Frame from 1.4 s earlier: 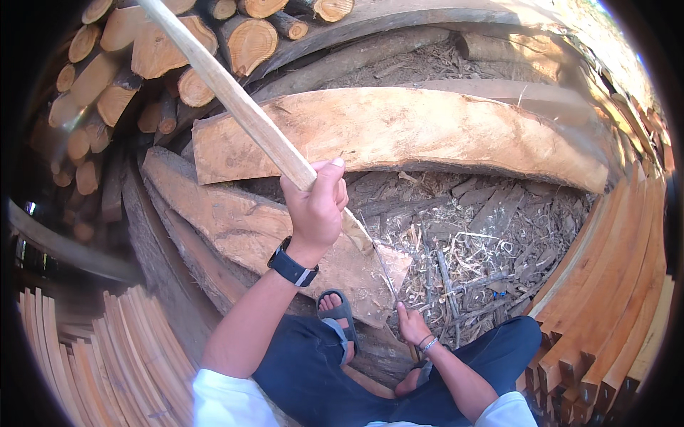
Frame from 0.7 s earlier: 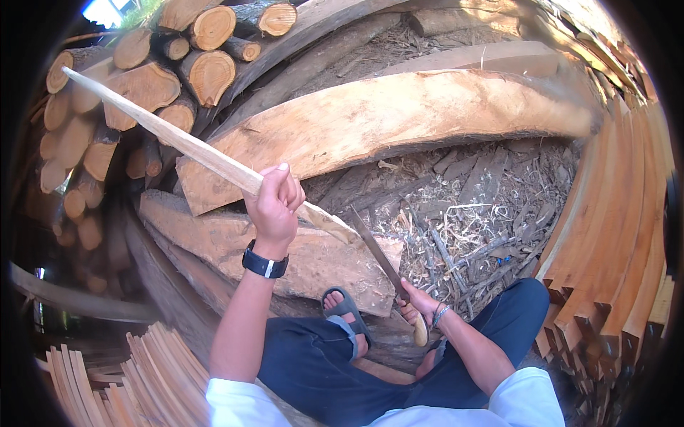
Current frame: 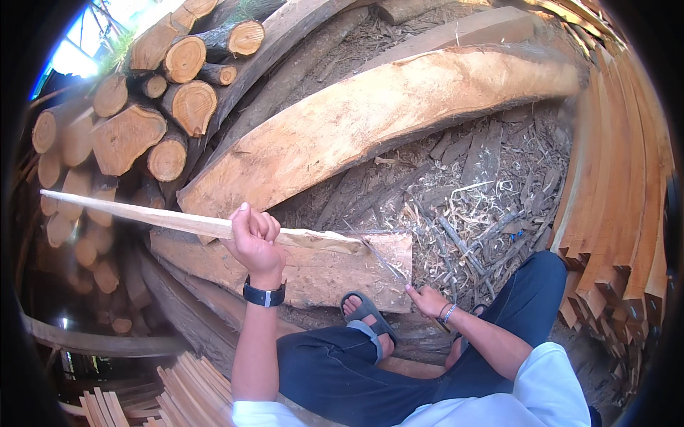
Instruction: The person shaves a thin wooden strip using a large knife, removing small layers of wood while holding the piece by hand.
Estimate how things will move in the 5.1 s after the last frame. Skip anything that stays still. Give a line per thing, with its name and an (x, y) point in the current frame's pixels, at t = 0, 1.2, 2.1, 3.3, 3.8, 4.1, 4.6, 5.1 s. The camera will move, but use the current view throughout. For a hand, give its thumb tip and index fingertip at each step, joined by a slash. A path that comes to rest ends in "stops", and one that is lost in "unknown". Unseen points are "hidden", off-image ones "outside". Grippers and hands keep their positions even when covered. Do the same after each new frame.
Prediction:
long thin pale wooden strip: (214, 227) (210, 232) (215, 220) (216, 232) (213, 234) (214, 239) (198, 260) (218, 272)
large knife with wooden handle: (398, 274) (390, 244) (406, 261) (390, 247) (406, 254) (397, 245) (389, 246) (393, 260)
left hand: (240, 205)/(250, 235) (227, 204)/(239, 234) (234, 194)/(245, 226) (234, 204)/(246, 234) (229, 207)/(243, 236) (231, 213)/(244, 242) (211, 242)/(226, 265) (249, 264)/(253, 282)
right hand: (407, 287)/(420, 308) (410, 273)/(419, 290) (418, 272)/(422, 295) (409, 272)/(416, 281) (416, 269)/(419, 290) (411, 273)/(418, 285) (406, 276)/(418, 285) (404, 284)/(416, 295)

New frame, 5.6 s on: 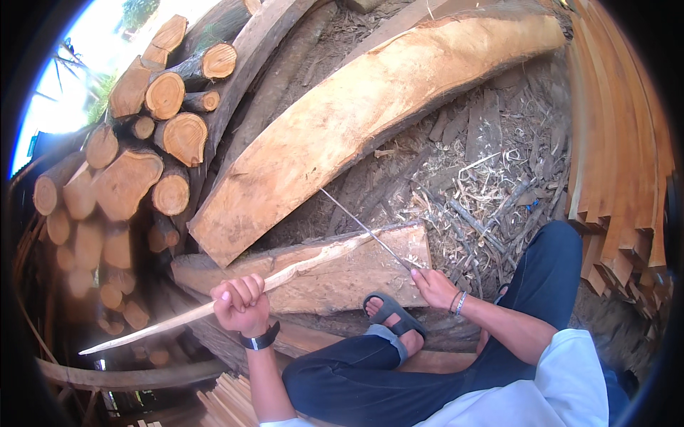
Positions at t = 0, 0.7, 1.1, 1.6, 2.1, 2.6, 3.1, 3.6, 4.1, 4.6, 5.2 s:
long thin pale wooden strip: (210, 309) (213, 254) (215, 223) (206, 228) (206, 228) (212, 220) (213, 219) (212, 230) (207, 232) (206, 235) (210, 229)
large knife with wooden handle: (388, 249) (395, 253) (400, 255) (396, 254) (396, 255) (401, 240) (402, 257) (399, 263) (400, 252) (400, 256) (401, 236)
left hand: (226, 292)/(240, 310) (245, 232)/(253, 259) (248, 209)/(256, 236) (241, 212)/(249, 238) (235, 214)/(246, 240) (243, 207)/(252, 230) (243, 207)/(254, 233) (236, 218)/(248, 239) (231, 218)/(243, 242) (229, 221)/(241, 244) (238, 223)/(253, 239)
right hand: (414, 271)/(421, 285) (422, 274)/(431, 293) (425, 273)/(433, 293) (424, 275)/(433, 294) (425, 275)/(432, 295) (428, 269)/(434, 292) (427, 278)/(434, 298) (428, 282)/(437, 303) (428, 271)/(434, 291) (429, 275)/(438, 296) (428, 269)/(433, 290)

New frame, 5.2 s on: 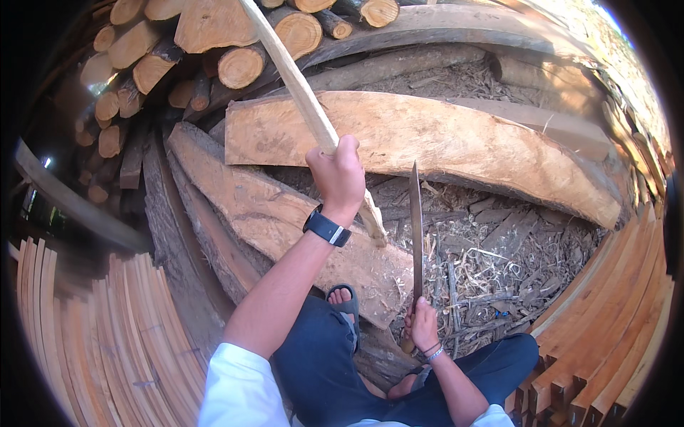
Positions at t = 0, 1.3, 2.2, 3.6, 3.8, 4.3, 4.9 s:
long thin pale wooden strip: (318, 123) (297, 129) hidden (319, 119) (326, 119) (338, 118) (341, 118)
large knife with wooden handle: (418, 259) (405, 272) (407, 261) (402, 273) (402, 277) (412, 266) (406, 279)
left hand: (348, 142)/(350, 166) (336, 135)/(333, 159) unknown

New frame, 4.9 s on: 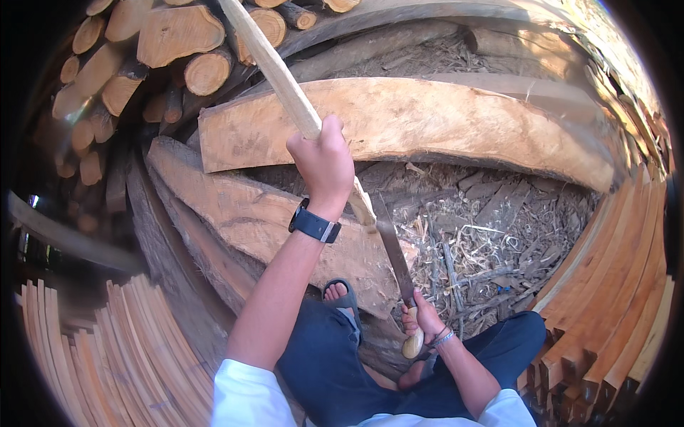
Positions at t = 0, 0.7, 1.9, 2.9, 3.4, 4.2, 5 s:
long thin pale wooden strip: (301, 111) (289, 115) (241, 145) (254, 139) stops
large knife with wooden handle: (400, 267) (396, 268) (393, 246) (397, 262) (393, 257) (395, 246) (393, 265)
left hand: (332, 120)/(330, 148) (324, 122)/(322, 150) (277, 137)/(277, 165) (289, 130)/(288, 159) (287, 131)/(283, 159) (290, 133)/(288, 161) (294, 131)/(291, 161)

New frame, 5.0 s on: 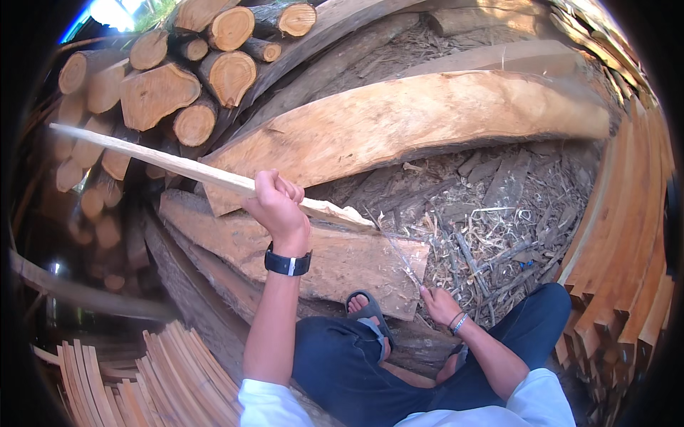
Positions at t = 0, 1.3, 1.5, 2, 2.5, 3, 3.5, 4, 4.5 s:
long thin pale wooden strip: (236, 183) (225, 191) (213, 195) (220, 195) (225, 191) (228, 192) (225, 198) (223, 201) (221, 204)
large knife with wooden handle: (407, 267) (406, 272) (412, 259) (397, 258) (402, 252) (400, 265) (399, 265) (398, 256) (397, 263)
left hand: (270, 169)/(273, 196) (248, 178)/(253, 200) (241, 178)/(246, 201) (247, 178)/(253, 201) (252, 176)/(258, 198) (255, 177)/(261, 200) (252, 180)/(259, 204) (250, 183)/(256, 207) (247, 184)/(253, 208)
right hand: (422, 288)/(430, 303) (418, 286)/(419, 311) (423, 277)/(423, 304) (415, 285)/(416, 305) stops

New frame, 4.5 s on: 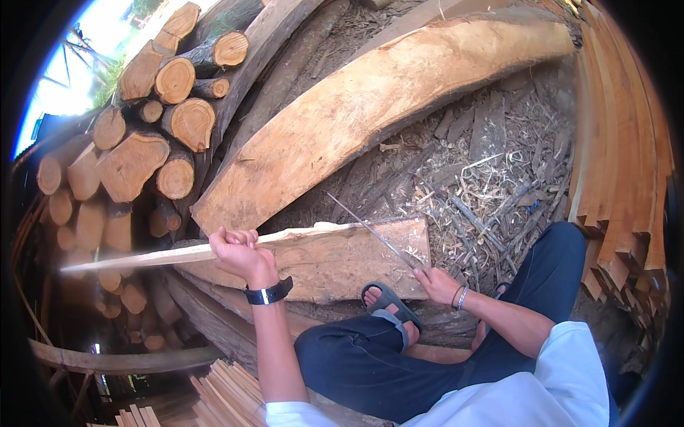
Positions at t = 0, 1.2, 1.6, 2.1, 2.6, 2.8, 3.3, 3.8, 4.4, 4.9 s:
large knife with wooden handle: (393, 249) (389, 241) (393, 247) (396, 247) (404, 250) (402, 251) (394, 242) (403, 254) (404, 225) (401, 243)
right hand: (415, 271)/(429, 286) (416, 269)/(429, 284) (417, 272)/(430, 285) (420, 271)/(433, 287) (424, 267)/(435, 283) (423, 270)/(435, 289) (421, 262)/(429, 286) (422, 269)/(430, 293) (429, 245)/(434, 271) (422, 267)/(434, 287)

